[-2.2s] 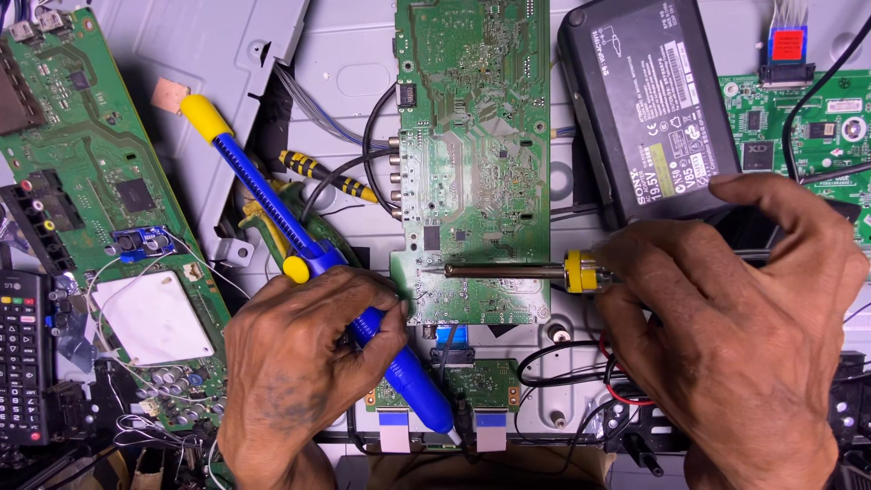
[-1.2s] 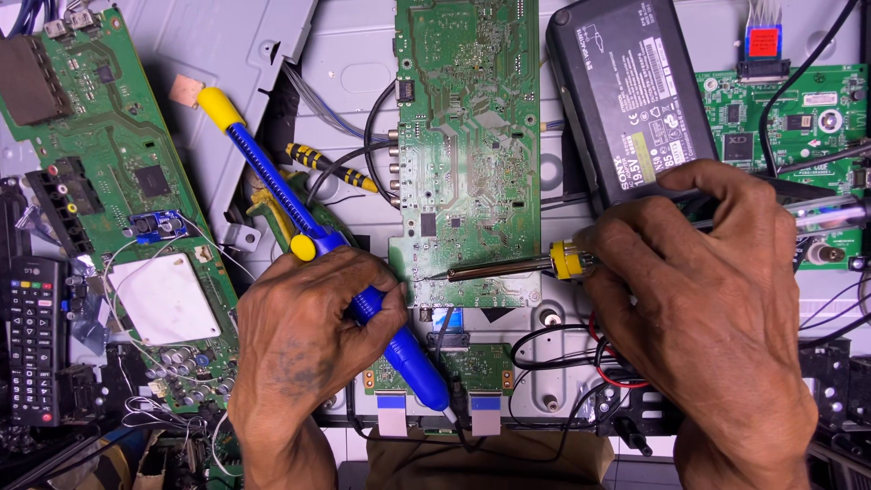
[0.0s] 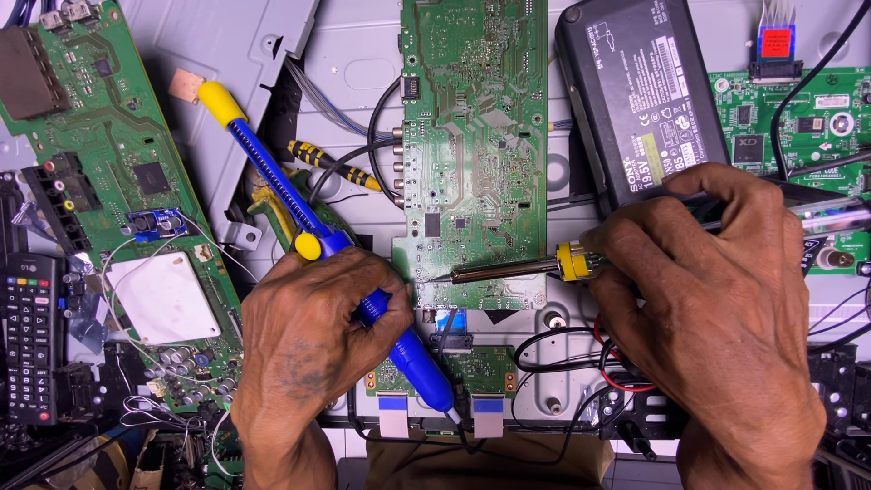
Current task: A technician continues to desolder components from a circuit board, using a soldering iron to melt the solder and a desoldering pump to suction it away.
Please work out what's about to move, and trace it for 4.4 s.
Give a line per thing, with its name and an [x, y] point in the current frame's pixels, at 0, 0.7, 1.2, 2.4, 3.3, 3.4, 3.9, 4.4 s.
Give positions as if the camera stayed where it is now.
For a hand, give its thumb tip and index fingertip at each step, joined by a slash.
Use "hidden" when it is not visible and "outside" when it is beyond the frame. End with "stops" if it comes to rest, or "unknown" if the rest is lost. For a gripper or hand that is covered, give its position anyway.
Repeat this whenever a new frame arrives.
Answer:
blue and yellow desoldering pump: [332, 246] [332, 246] [332, 246] [332, 246] [337, 239] [336, 239] [260, 247] [175, 265]
thin silver solder wire: [177, 237] [176, 237] [177, 237] [175, 238] [133, 247] stops
left hand: [392, 284]/[389, 295] [393, 279]/[396, 291] [394, 280]/[395, 291] [365, 272]/[353, 287] [382, 245]/[302, 249] [381, 242]/[296, 248] [288, 261]/[253, 244] [194, 304]/[205, 206]
right hand: [613, 257]/[610, 242] [610, 262]/[613, 242] [616, 260]/[610, 245] [607, 273]/[605, 238] stops

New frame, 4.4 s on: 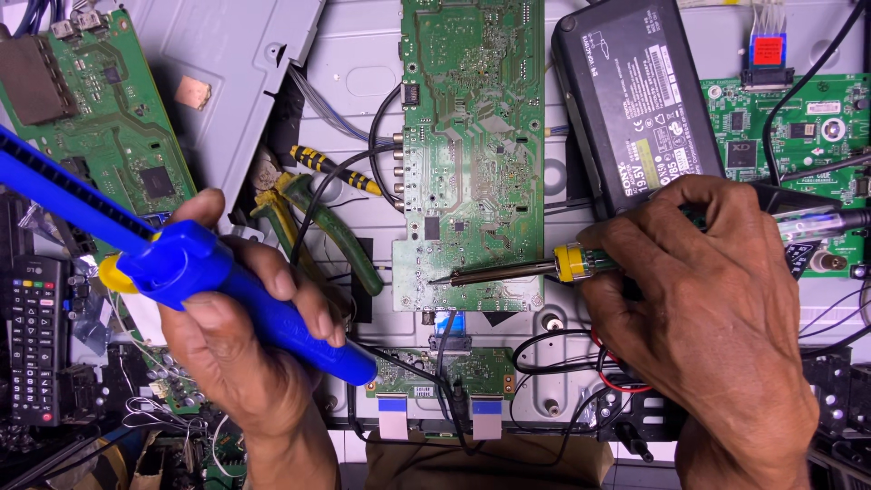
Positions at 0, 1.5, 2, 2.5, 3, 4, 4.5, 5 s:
soldering iron with yellow collar: [569, 263] [572, 261] [650, 195] hidden [618, 180] [706, 161] [587, 250] [596, 304]
blue and yellow desoldering pump: [184, 265] [243, 258] [265, 293] [441, 348] [485, 409] [463, 413] outside outside
left hand: [202, 303]/[212, 209] [267, 293]/[264, 201] [349, 302]/[321, 241] [482, 363]/[451, 328] [494, 419]/[490, 383] [491, 444]/[486, 373] unknown
right hand: [603, 278]/[601, 242] [602, 276]/[601, 237] [665, 257]/[680, 170] unknown

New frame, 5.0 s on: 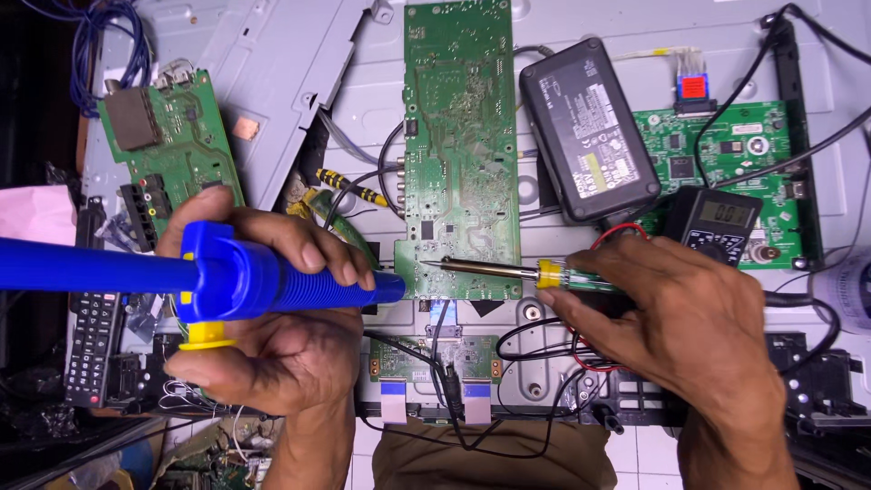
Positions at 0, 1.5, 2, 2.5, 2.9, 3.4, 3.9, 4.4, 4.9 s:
soldering iron with yellow collar: [550, 275] [536, 282] [538, 284] stops
blue and yellow desoldering pump: [225, 275] [284, 252] [277, 258] [279, 259] [282, 262] [285, 264] stops
left hand: [178, 373]/[226, 207] [272, 326]/[271, 205] [262, 340]/[266, 212] [263, 344]/[267, 212] [262, 346]/[269, 214] [267, 351]/[273, 215] stops
right hand: [549, 299]/[582, 267] [537, 297]/[563, 267] [539, 297]/[565, 267] [535, 298]/[564, 269] [538, 299]/[564, 274] stops

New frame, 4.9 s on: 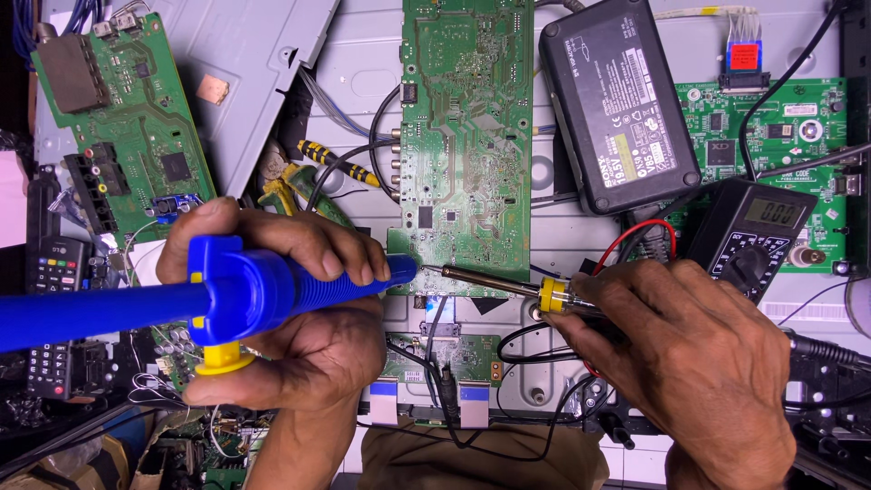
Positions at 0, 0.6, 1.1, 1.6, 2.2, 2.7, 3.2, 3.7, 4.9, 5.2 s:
soldering iron with yellow collar: [553, 295] [553, 296] [552, 296] [552, 296] [552, 295] [553, 295] [565, 297] [582, 304] [557, 295] [556, 294]
blue and yellow desoldering pump: [240, 290] [239, 288] [241, 289] [242, 287] [240, 290] [239, 290] [252, 289] [267, 295] [241, 296] [240, 296]
left hand: [202, 415]/[223, 221] [205, 412]/[226, 219] [211, 411]/[229, 222] [205, 408]/[228, 217] [205, 408]/[223, 221] [206, 413]/[217, 220] [229, 408]/[241, 225] [279, 354]/[301, 282] [208, 417]/[219, 225] [202, 420]/[221, 228]
right hand: [551, 311]/[585, 283] [553, 313]/[585, 280] [552, 310]/[586, 281] [551, 312]/[585, 281] [548, 311]/[589, 283] [550, 308]/[586, 283] [559, 321]/[595, 290] [567, 327]/[612, 308] [549, 315]/[589, 285] [548, 315]/[586, 286]

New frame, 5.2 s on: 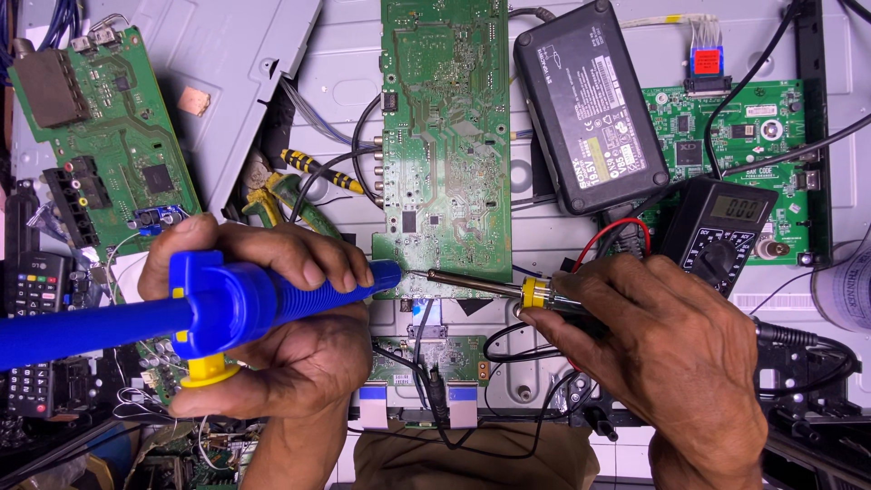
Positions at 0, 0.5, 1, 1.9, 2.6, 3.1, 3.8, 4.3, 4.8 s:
soldering iron with yellow collar: [535, 293] [532, 294] [531, 293] [532, 292] [532, 293] [531, 293] [533, 295] [562, 274] [745, 239]
blue and yellow desoldering pump: [222, 302] [220, 303] [216, 305] [215, 304] [218, 304] [217, 302] [270, 325] [145, 374] [346, 279]
left hand: [186, 424]/[202, 237] [187, 429]/[204, 237] [182, 431]/[200, 239] [183, 431]/[197, 238] [188, 430]/[201, 239] [184, 428]/[201, 234] [267, 407]/[271, 264] outside/[124, 305] [412, 276]/[346, 226]
right hand: [528, 313]/[564, 283] [527, 320]/[556, 280] [530, 319]/[554, 281] [525, 318]/[555, 278] [526, 318]/[555, 278] [526, 319]/[555, 281] [525, 322]/[556, 281] [553, 294]/[583, 254] [806, 274]/[709, 222]

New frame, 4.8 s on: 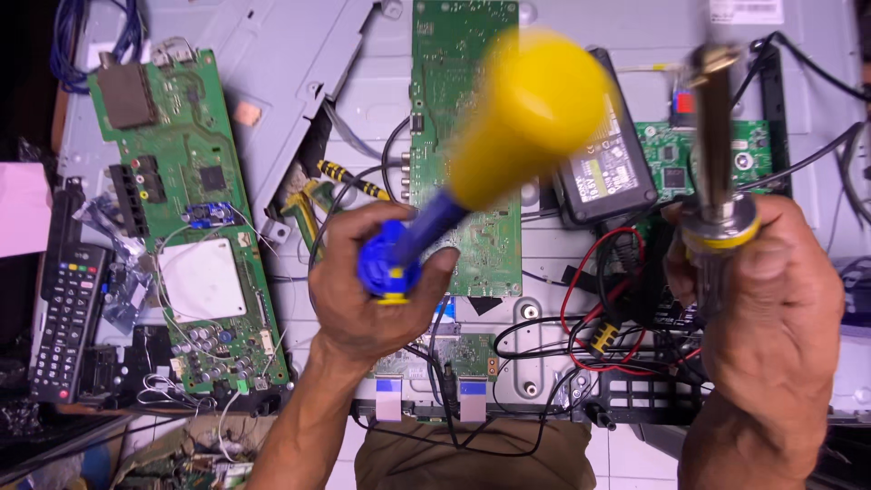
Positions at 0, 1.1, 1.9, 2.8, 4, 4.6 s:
soldering iron with yellow collar: [720, 229] [809, 240] [650, 229] [578, 196] [547, 284] [546, 287]
blue and yellow desoldering pump: [392, 259] [548, 333] [586, 334] [167, 235] [305, 223] [310, 226]
left hand: [448, 259]/[395, 215] [519, 291]/[541, 297] [577, 284]/[611, 256] [225, 161]/[175, 149] [320, 255]/[287, 199] [297, 258]/[289, 198]
right hand: [763, 246]/[692, 220] [823, 293]/[723, 251] [664, 273]/[610, 248] [576, 222]/[579, 209] [554, 309]/[565, 266] [554, 313]/[567, 276]

